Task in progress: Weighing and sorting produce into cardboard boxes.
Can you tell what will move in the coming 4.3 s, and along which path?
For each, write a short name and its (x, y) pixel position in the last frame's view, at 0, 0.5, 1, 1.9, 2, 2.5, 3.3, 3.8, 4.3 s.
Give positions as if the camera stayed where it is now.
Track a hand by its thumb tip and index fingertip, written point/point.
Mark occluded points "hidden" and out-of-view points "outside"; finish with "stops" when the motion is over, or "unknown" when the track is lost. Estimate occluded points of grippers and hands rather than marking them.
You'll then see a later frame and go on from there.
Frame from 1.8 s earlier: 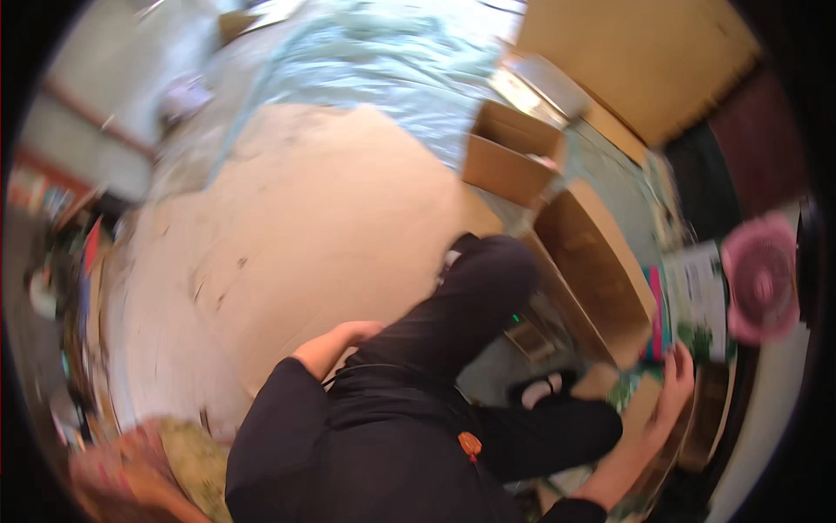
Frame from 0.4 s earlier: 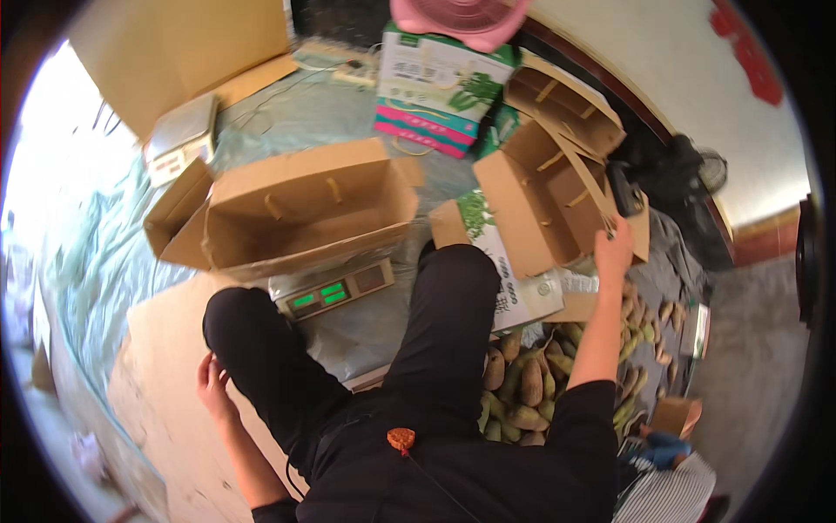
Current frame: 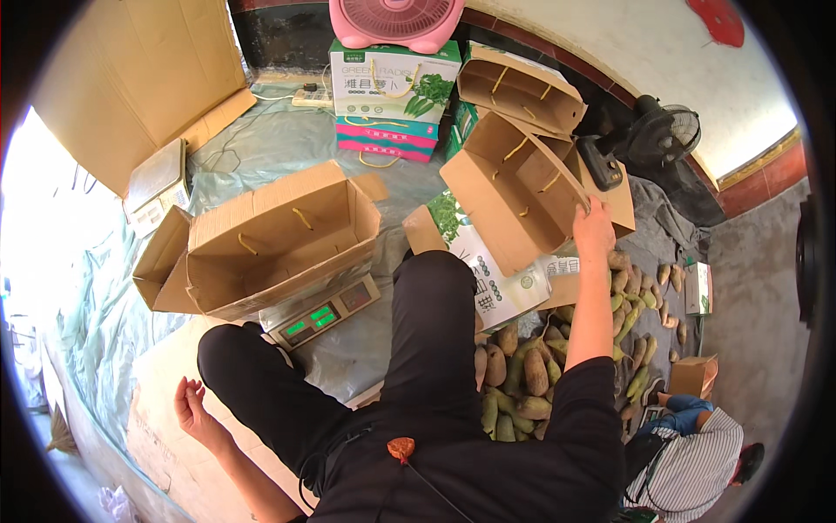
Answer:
green and white printed cardboard box: (516, 190) (537, 210) (567, 208) (602, 131) (597, 124) (580, 76) (562, 110) stops
green and white printed cardboard box: (477, 261) (477, 261) (477, 261) (477, 261) (477, 261) (477, 261) (477, 261) (475, 257) (473, 237)
left hand: (187, 389)/(185, 378) (202, 386)/(201, 377) (182, 379)/(181, 366) (216, 349)/(218, 337) (216, 349)/(219, 338) (225, 333)/(229, 324) (227, 317)/(234, 309) (226, 328)/(233, 319) (228, 325)/(234, 318)
right hand: (582, 209)/(592, 198) (621, 228)/(624, 222) (631, 267)/(628, 261) (591, 224)/(584, 213) (583, 221)/(576, 209) (561, 147)/(549, 134) (479, 297)/(474, 300) (452, 334)/(444, 337) (481, 299)/(477, 296)

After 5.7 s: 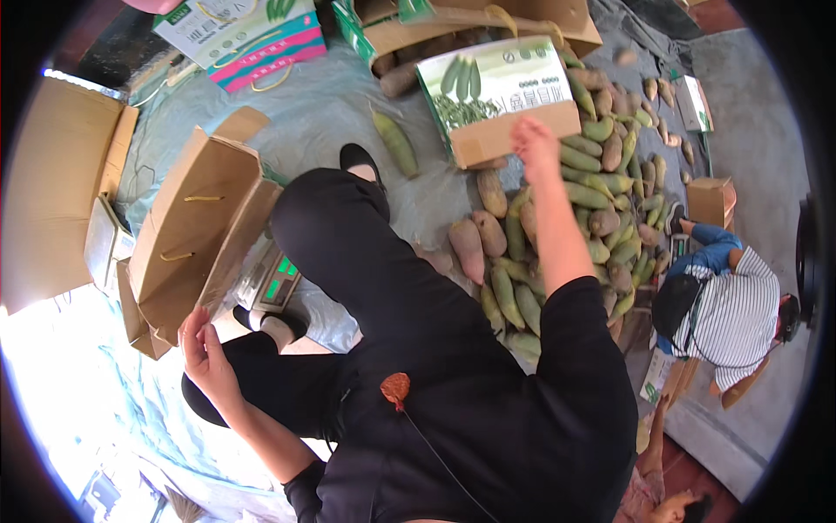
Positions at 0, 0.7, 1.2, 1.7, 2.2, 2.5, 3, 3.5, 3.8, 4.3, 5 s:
plump brown radish: (530, 222) (530, 222) (531, 221) (518, 219) (484, 121) (231, 82) (220, 245) hidden hidden hidden hidden
left hand: (206, 329)/(200, 312) (202, 320)/(196, 300) (207, 309)/(184, 284) (219, 312)/(195, 285) (223, 290)/(212, 274) (230, 290)/(224, 281) (232, 292)/(229, 284) (229, 289)/(223, 278) (224, 291)/(215, 282) (222, 286)/(212, 277) (214, 287)/(204, 279)
right hand: (521, 124)/(521, 118) (491, 226)/(492, 222) (530, 234)/(539, 216) (517, 236)/(532, 213) (480, 142)/(495, 103) (264, 127)/(238, 49) (241, 237)/(231, 226) (231, 237)/(224, 228) (191, 217)/(169, 195) (502, 195)/(501, 186) (542, 257)/(539, 247)

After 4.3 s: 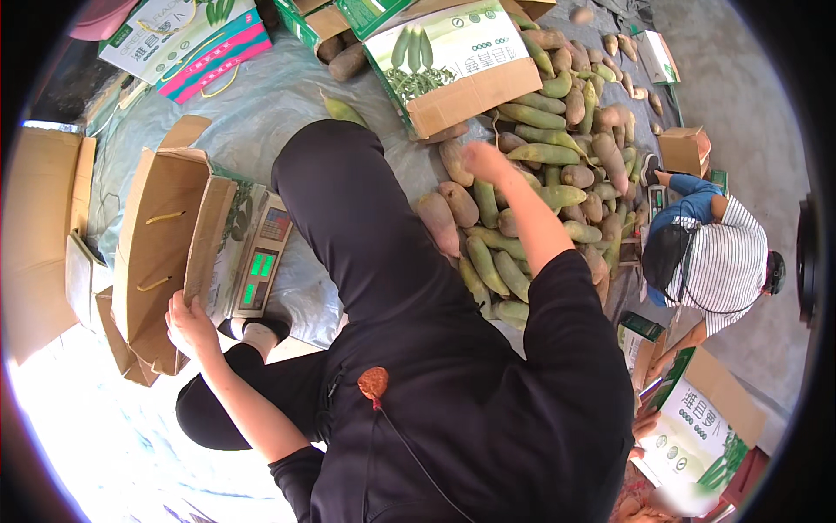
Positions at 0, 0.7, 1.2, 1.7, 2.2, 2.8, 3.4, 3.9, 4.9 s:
plump brownish-green radish: (511, 222) (519, 221) (493, 207) (367, 61) (141, 270) hidden hidden hidden (213, 271)
right hand: (463, 162)/(460, 152) (514, 219)/(510, 210) (504, 222)/(507, 193) (383, 87)/(399, 18) (159, 280)/(125, 250) (175, 305)/(160, 294) (413, 129)/(412, 114) (433, 223)/(434, 195) (419, 155)/(420, 144)

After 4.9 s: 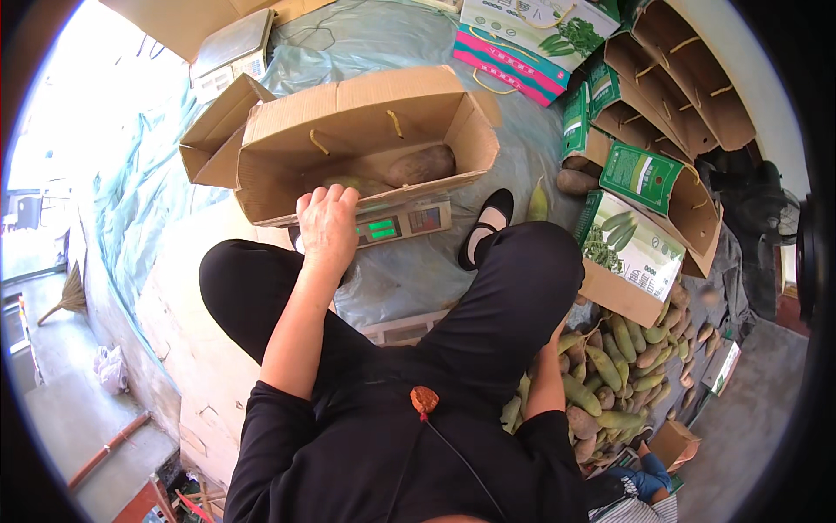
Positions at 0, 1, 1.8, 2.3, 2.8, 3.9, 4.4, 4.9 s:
short brown radish: (529, 341) (529, 341) (529, 341) (529, 341) hidden (464, 106) (426, 148) (426, 148)
left hand: (344, 212)/(349, 204) (323, 223)/(315, 214) (312, 212)/(301, 199) (305, 210)/(291, 199) (312, 213)/(301, 203) (318, 215)/(308, 205) (318, 213)/(306, 200) (311, 207)/(296, 192)
right hand: (547, 290)/(554, 284) (379, 156)/(356, 131) (573, 169)/(573, 140) (533, 324)/(546, 322) (510, 339)/(530, 338) (478, 149)/(485, 79) (489, 139)/(497, 101) (548, 306)/(556, 297)

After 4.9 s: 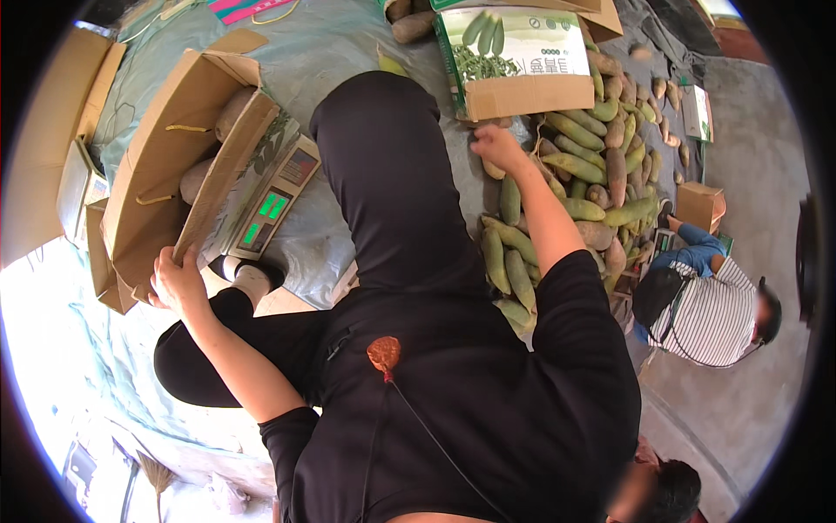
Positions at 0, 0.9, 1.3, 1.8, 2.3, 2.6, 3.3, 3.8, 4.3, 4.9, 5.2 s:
thick green radish: (520, 280) (499, 271) (483, 213) (395, 3) (156, 172) (180, 213) stops
left hand: (191, 249)/(174, 250) (192, 256)/(176, 255) (200, 245)/(186, 244) (172, 247)/(130, 266) (166, 272)/(129, 274) (163, 268)/(128, 270) (156, 259)/(129, 260) (153, 254)/(131, 252) (161, 249)/(137, 246) stops
right hand: (471, 149)/(474, 136) (478, 250)/(494, 231) (493, 225)/(496, 217) (427, 13)/outside (136, 205)/(119, 169) (170, 171)/(159, 157) (472, 159)/(469, 150) (499, 201)/(501, 196) (505, 211)/(521, 200) (499, 204)/(506, 203) (499, 203)/(503, 204)

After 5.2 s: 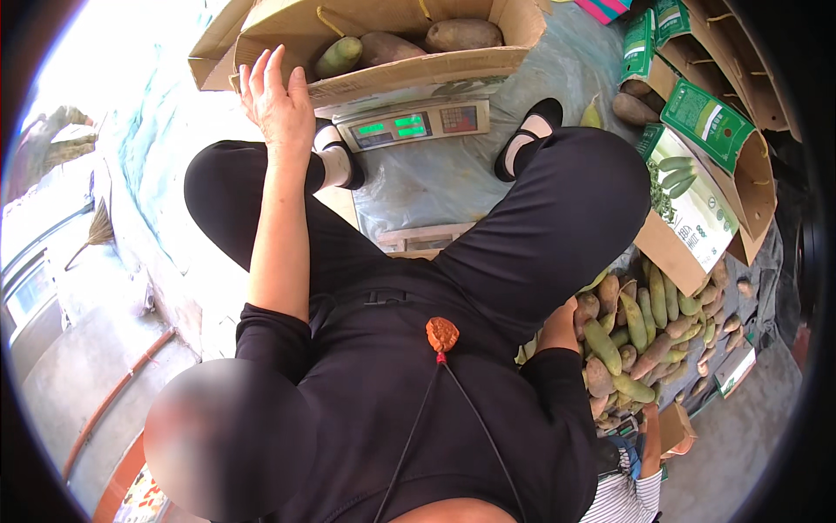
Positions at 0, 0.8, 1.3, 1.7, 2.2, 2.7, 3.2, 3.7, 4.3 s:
long curved green radish: (594, 280) (613, 259) (621, 248) (622, 16) (409, 57) stops
right hand: (558, 287)/(559, 290) (550, 285)/(548, 286) (588, 271)/(598, 267) (642, 95)/(662, 54) (445, 26)/outside (534, 4)/(542, 3) (528, 1)/outside outside outside

